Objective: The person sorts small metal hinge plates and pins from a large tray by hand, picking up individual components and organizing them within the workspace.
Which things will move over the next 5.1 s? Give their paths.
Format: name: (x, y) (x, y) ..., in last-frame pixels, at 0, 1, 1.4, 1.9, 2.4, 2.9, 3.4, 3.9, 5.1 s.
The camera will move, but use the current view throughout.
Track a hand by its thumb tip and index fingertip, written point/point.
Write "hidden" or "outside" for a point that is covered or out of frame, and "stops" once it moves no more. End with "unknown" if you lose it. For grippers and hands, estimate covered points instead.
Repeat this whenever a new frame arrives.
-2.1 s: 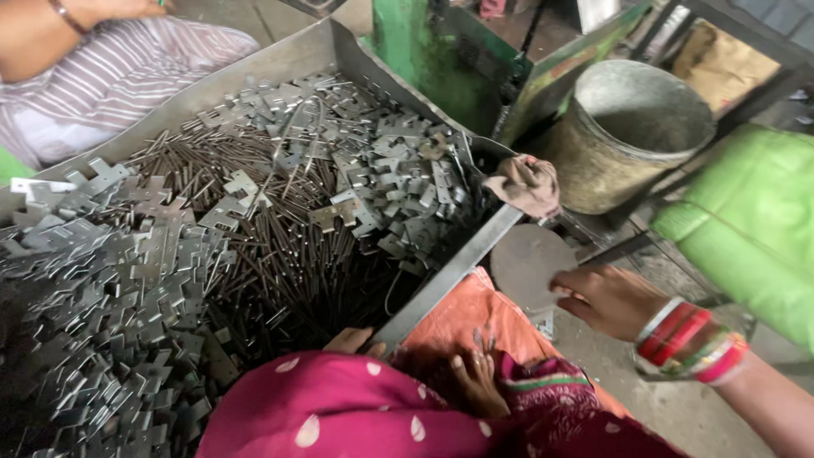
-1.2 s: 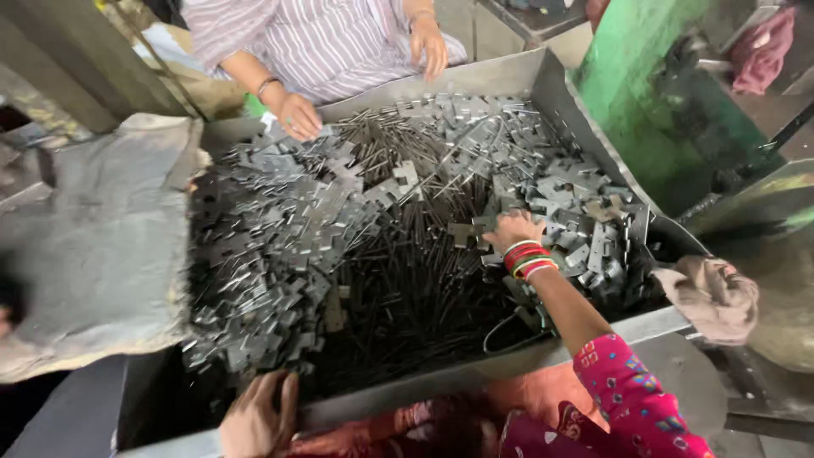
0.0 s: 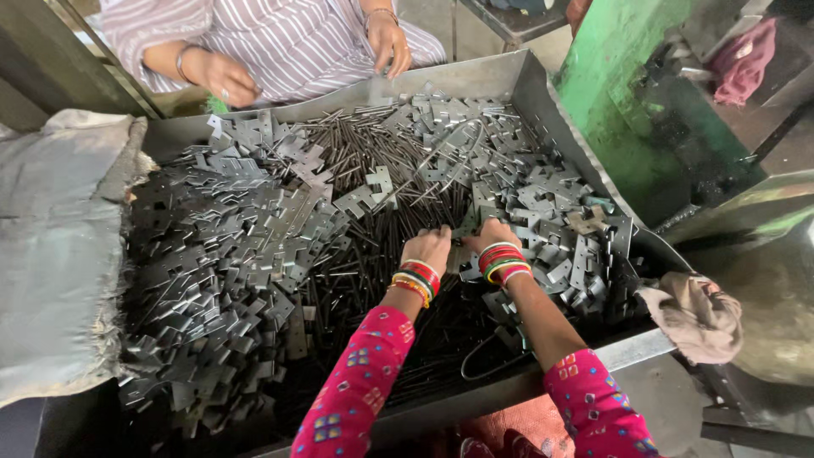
brownish notched hinge plate: (455, 252) (320, 295) (311, 285) (253, 261) (117, 289) outside hidden hidden hidden
gray notched hinge plate: hidden (466, 266) (529, 239) (257, 247) (129, 278) outside hidden hidden hidden
thin steel hinge pin: hidden hidden (502, 259) (244, 309) outside outside hidden hidden hidden
green-tinted hinge plate: hidden hidden hidden hidden hidden (502, 267) (361, 318) (479, 262) outside
shiny notched hinge plate: hidden hidden hidden hidden hidden hidden (295, 308) (281, 286) outside
thin steel hinge pin: hidden hidden hidden hidden hidden hidden hidden (429, 287) outside
left hand: (442, 252)/(443, 236) (299, 307)/(303, 273) (300, 294)/(305, 274) (238, 279)/(235, 264) unknown
right hand: (464, 240)/(486, 235) (474, 270)/(469, 261) (505, 231)/(495, 236) (391, 289)/(403, 258) (514, 251)/(515, 237) (548, 222)/(499, 234) (371, 327)/(371, 314) (462, 250)/(454, 254) (543, 297)/(540, 278)

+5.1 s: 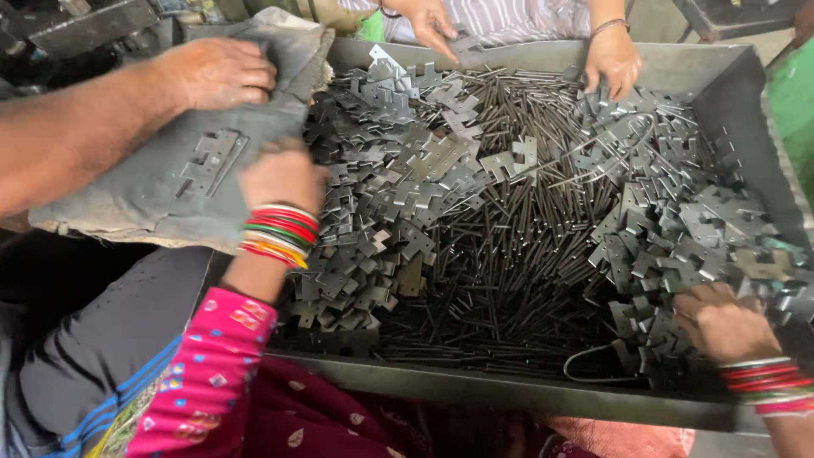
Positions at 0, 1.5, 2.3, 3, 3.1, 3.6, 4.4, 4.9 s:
gray notched hinge plate: hidden (446, 208) (480, 257) (154, 128) (152, 135) (154, 163) stops
steel hinge plate: hidden (501, 267) (522, 273) (160, 135) (157, 142) (161, 165) stops
gray notched hinge plate: hidden hidden hidden hidden hidden (561, 312) (556, 301) (563, 289)
left hand: (322, 167)/(283, 146) (429, 221)/(447, 199) (488, 274)/(477, 247) (138, 135)/(134, 129) (139, 141)/(125, 130) (409, 251)/(398, 245) (431, 286)/(417, 257) (429, 289)/(413, 253)
right hand: (676, 319)/(679, 299) (492, 272)/(497, 273) (531, 255)/(507, 257) (597, 308)/(622, 300) (598, 308)/(623, 301) (613, 298)/(598, 297) (584, 298)/(591, 275) (558, 269)/(543, 278)

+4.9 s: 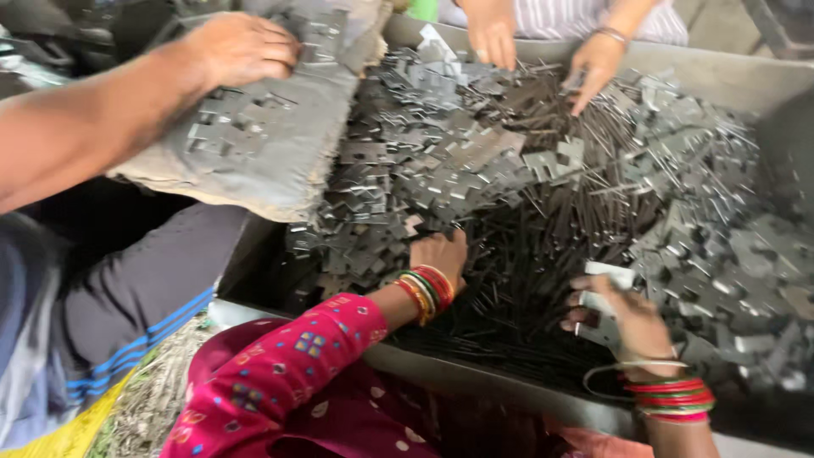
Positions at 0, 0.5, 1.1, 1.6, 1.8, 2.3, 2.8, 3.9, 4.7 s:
gray notched hinge plate: (604, 303) (501, 293) (588, 294) (484, 138) (305, 71) (261, 97) (221, 121) stops
shiny notched hinge plate: hidden (451, 241) (517, 253) (483, 137) (302, 69) (257, 95) (215, 119) stops
steel hinge plate: hidden hidden hidden hidden hidden hidden (581, 316) (538, 278) (541, 245)
brownish notched hinge plate: hidden hidden hidden hidden hidden hidden hidden (492, 209) (543, 232)
left hand: (462, 282)/(451, 243) (478, 287)/(471, 265) (515, 270)/(520, 249) (448, 167)/(458, 139) (292, 94)/(289, 70) (239, 67)/(192, 40) (481, 272)/(460, 250) (470, 201)/(478, 179) (509, 252)/(523, 226)
right hand: (604, 282)/(584, 289) (515, 304)/(520, 295) (584, 280)/(562, 272) (658, 306)/(689, 309) (686, 306)/(708, 296) (704, 294)/(718, 283) (607, 321)/(604, 300) (534, 300)/(540, 292) (576, 304)/(590, 289)

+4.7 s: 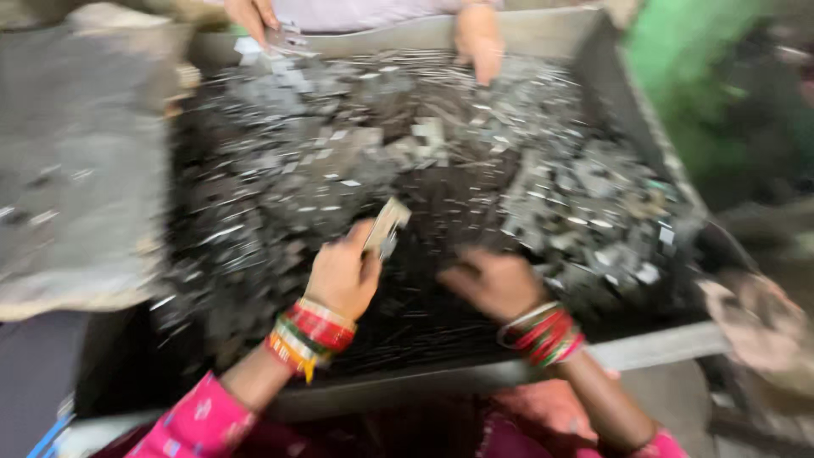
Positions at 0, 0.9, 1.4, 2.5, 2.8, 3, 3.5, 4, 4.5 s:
steel hinge plate: (388, 239) outside outside hidden hidden hidden hidden hidden hidden
brownish notched hinge plate: (385, 226) outside stops
gray notched hinge plate: hidden (511, 226) (538, 245) (359, 354) (416, 296) (424, 285) (535, 259) (439, 261) (427, 286)
shiny notched hinge plate: hidden hidden hidden (244, 273) (339, 225) (329, 211) (353, 231) (409, 259) (379, 246)
thin steel hinge pin: hidden hidden hidden hidden hidden hidden (505, 271) (440, 256) (411, 307)
left hand: (372, 254)/(374, 225) (148, 169)/(144, 154) (87, 138)/(50, 137) (236, 262)/(248, 275) (318, 232)/(319, 214) (315, 214)/(314, 191) (341, 221)/(348, 210) (395, 260)/(406, 245) (363, 242)/(375, 230)
right hand: (455, 276)/(465, 256) (554, 229)/(550, 212) (589, 243)/(585, 229) (378, 369)/(379, 360) (434, 316)/(439, 306) (436, 307)/(444, 297) (512, 242)/(502, 240) (424, 266)/(420, 249) (437, 285)/(430, 271)

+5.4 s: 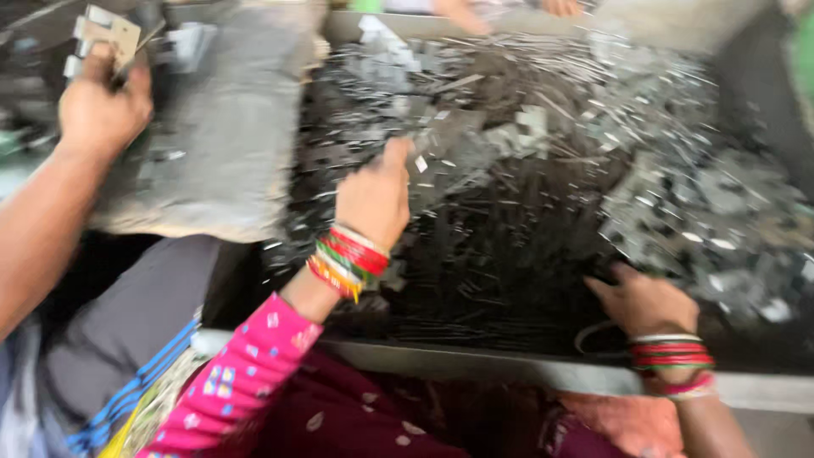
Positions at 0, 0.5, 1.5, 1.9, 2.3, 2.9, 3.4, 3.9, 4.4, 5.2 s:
gray notched hinge plate: (421, 155) (246, 109) (193, 156) (193, 156) (193, 156) (193, 156) (193, 156) hidden hidden hidden
shiny notched hinge plate: (415, 155) (241, 107) (186, 157) (186, 157) (186, 157) (186, 157) (186, 157) hidden hidden hidden
green-tinted hinge plate: hidden hidden (551, 247) (468, 287) (529, 283) (582, 279) (559, 267) (386, 148) (263, 121) hidden
shiny notched hinge plate: hidden hidden hidden hidden (436, 224) (473, 198) (493, 232) (381, 144) (259, 119) hidden
steel hinge plate: hidden hidden hidden hidden hidden hidden hidden hidden (590, 278) (569, 268)
gray notched hinge plate: hidden hidden hidden hidden (486, 265) (486, 265) (486, 265) (486, 265) (486, 265) (498, 252)
left hand: (391, 181)/(395, 157) (247, 135)/(231, 126) (384, 243)/(380, 231) (406, 228)/(407, 224) (425, 240)/(425, 229) (457, 208)/(452, 199) (493, 252)/(488, 230) (366, 172)/(365, 148) (257, 133)/(231, 111) (482, 268)/(484, 246)
right hand: (585, 284)/(612, 276) (597, 296)/(624, 274) (540, 263)/(527, 241) (485, 298)/(473, 282) (522, 299)/(524, 282) (564, 269)/(553, 263) (548, 258)/(531, 253) (605, 282)/(617, 267) (631, 284)/(619, 272) (565, 273)/(570, 260)

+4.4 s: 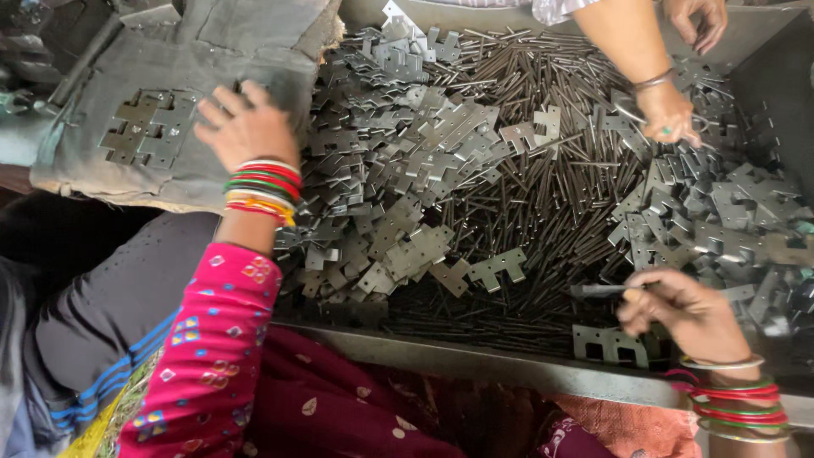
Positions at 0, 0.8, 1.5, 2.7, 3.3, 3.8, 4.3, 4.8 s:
steel hinge plate: (600, 291) (580, 279) (672, 288) (214, 105) hidden hidden hidden hidden
gray notched hinge plate: (497, 268) (509, 257) (506, 188) (213, 101) hidden hidden hidden hidden
steel hinge plate: hidden hidden hidden hidden (797, 270) (598, 273) (703, 299) (491, 236)
shiny notched hinge plate: hidden hidden hidden hidden hidden (495, 253) (491, 230) (493, 218)
left hand: (275, 113)/(250, 88) (491, 272)/(495, 250) (488, 206)/(484, 178) (238, 108)/(225, 87) (461, 281)/(468, 258) (497, 244)/(502, 253) (495, 208)/(499, 216) (473, 240)/(476, 222)
right hand: (642, 300)/(630, 287) (575, 284)/(581, 271) (680, 262)/(659, 254) (634, 304)/(653, 295) (794, 300)/(772, 283) (608, 278)/(615, 274) (716, 260)/(710, 251) (526, 303)/(534, 265)

